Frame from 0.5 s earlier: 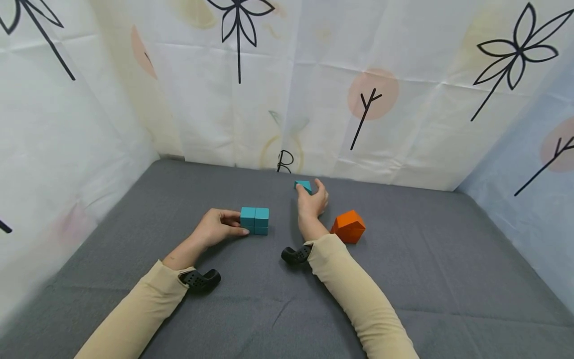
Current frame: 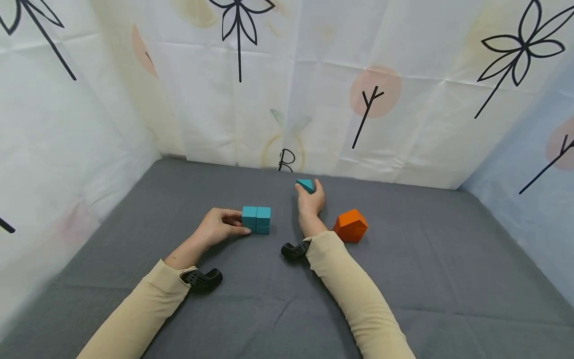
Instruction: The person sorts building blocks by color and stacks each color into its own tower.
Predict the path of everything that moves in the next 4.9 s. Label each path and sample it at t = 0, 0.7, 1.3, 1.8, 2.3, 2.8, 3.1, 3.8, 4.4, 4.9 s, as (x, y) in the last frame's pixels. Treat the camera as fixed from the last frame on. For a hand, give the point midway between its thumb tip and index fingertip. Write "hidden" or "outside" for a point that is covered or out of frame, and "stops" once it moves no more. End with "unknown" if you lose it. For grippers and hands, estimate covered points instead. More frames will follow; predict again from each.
teal triangular block: (306, 185) (305, 184) (299, 189) (303, 188) (304, 186) (300, 183) (299, 184) (294, 182) (284, 190) (279, 195)
right hand: (306, 181) (303, 181) (298, 186) (302, 186) (304, 184) (303, 178) (304, 178) (295, 180) (283, 187) (277, 194)

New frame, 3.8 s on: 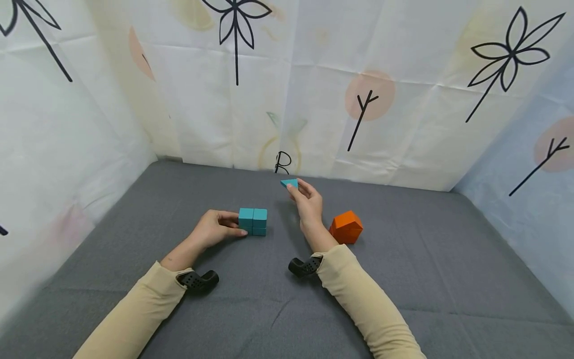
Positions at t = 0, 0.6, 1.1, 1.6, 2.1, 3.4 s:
teal triangular block: (291, 183) (281, 191) (275, 196) (269, 200) (259, 205) (253, 209)
right hand: (292, 182) (280, 189) (273, 195) (267, 199) (256, 203) (248, 208)

